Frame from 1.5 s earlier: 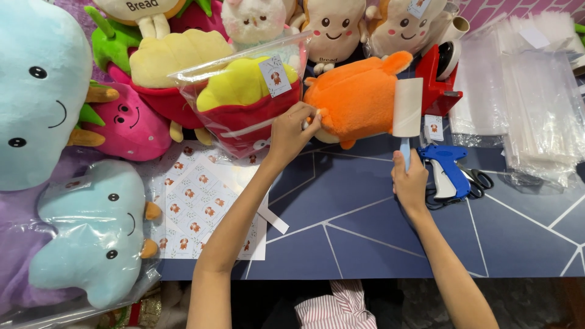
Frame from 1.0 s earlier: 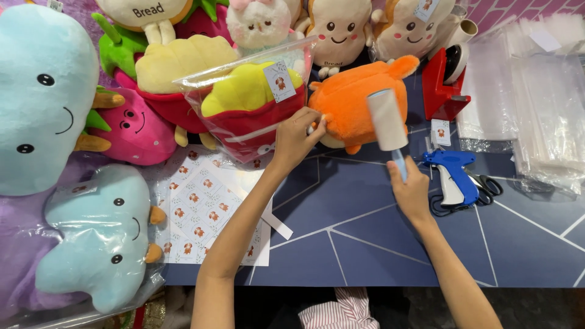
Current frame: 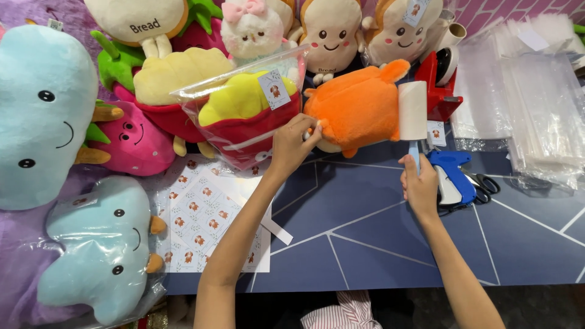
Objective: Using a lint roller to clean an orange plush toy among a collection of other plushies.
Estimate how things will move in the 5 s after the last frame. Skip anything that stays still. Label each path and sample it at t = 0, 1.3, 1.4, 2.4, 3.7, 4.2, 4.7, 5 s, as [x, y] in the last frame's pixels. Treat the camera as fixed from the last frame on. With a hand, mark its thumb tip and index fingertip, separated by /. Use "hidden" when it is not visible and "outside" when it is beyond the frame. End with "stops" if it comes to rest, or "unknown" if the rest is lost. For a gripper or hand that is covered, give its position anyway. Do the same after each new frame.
lint roller with blue handle: [413, 121] [391, 130] [376, 139] [420, 121] [388, 133] [408, 125] [406, 124] [366, 142]
left hand: [322, 124]/[318, 131] [324, 120]/[324, 129] [322, 118]/[324, 130] [311, 113]/[312, 119] [319, 122]/[315, 127] [318, 121]/[314, 127] [320, 123]/[316, 128] [321, 127]/[317, 130]
right hand: [409, 154]/[400, 166] [386, 164]/[387, 171] [376, 171]/[384, 168] [416, 153]/[408, 170] [391, 167]/[396, 169] [403, 159]/[397, 171] [398, 155]/[394, 169] [374, 171]/[388, 178]

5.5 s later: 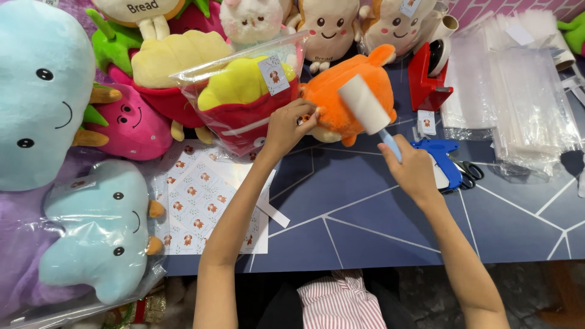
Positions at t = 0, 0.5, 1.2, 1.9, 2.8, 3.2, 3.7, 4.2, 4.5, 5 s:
lint roller with blue handle: [370, 113] [371, 109] [365, 118] [396, 104] [363, 121] [375, 117] [395, 107] [400, 104] [365, 126] [365, 127]
left hand: [319, 112]/[316, 115] [318, 112]/[315, 117] [319, 112]/[317, 116] [328, 119]/[328, 114] [326, 117]/[323, 113] [326, 118]/[323, 114] [327, 121]/[321, 117] [327, 125]/[322, 120] stops
right hand: [378, 147]/[389, 152] [379, 143]/[390, 149] [373, 147]/[384, 153] [393, 135]/[388, 150] [368, 149]/[376, 159] [377, 146]/[382, 158] [392, 139]/[391, 153] [400, 135]/[407, 153] [376, 152]/[389, 161] [376, 154]/[385, 166]

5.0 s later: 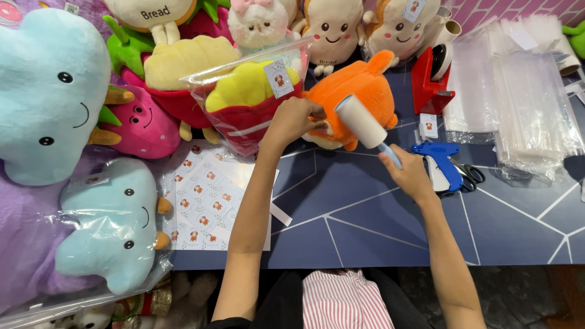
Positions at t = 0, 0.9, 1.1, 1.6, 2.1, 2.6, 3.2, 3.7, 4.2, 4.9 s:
orange plush dog: [350, 101] [349, 100] [350, 100] [349, 99] [352, 98] [351, 98] [356, 96] [355, 96] [361, 95] [356, 100]
lint roller with blue handle: [367, 128] [393, 111] [402, 108] [400, 108] [368, 125] [360, 132] [373, 123] [401, 108] [367, 130] [374, 125]
left hand: [325, 126]/[324, 119] [329, 123]/[325, 117] [330, 122]/[325, 118] [329, 122]/[324, 117] [328, 122]/[325, 117] [327, 121]/[325, 117] [343, 121]/[339, 116] [315, 116]/[334, 86] [314, 115]/[327, 87] [338, 95]/[338, 94]
right hand: [378, 154]/[387, 166] [394, 141]/[394, 156] [400, 138]/[396, 156] [399, 138]/[392, 156] [375, 152]/[382, 156] [370, 156]/[378, 156] [380, 146]/[389, 157] [398, 137]/[394, 151] [377, 153]/[385, 157] [384, 152]/[392, 155]

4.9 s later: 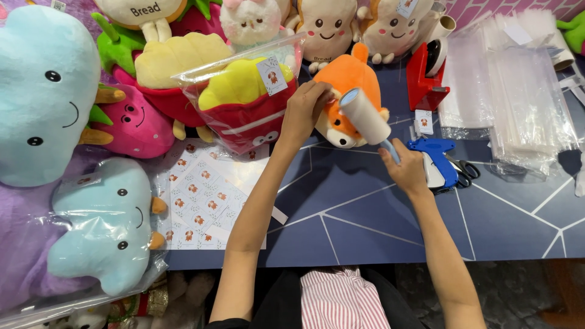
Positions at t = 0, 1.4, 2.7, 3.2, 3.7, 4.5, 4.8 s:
lint roller with blue handle: [369, 123] [398, 105] [387, 111] [397, 106] [398, 105] [352, 129] [364, 121]
left hand: [332, 94]/[332, 93] [329, 100]/[330, 99] [315, 94]/[320, 91] [322, 92]/[326, 90] [325, 98]/[330, 96] [309, 85]/[316, 81] [327, 85]/[306, 78]
right hand: [379, 150]/[387, 153] [397, 136]/[401, 148] [393, 139]/[400, 153] [400, 133]/[398, 148] [400, 134]/[399, 148] [363, 153]/[373, 164] [371, 144]/[376, 160]

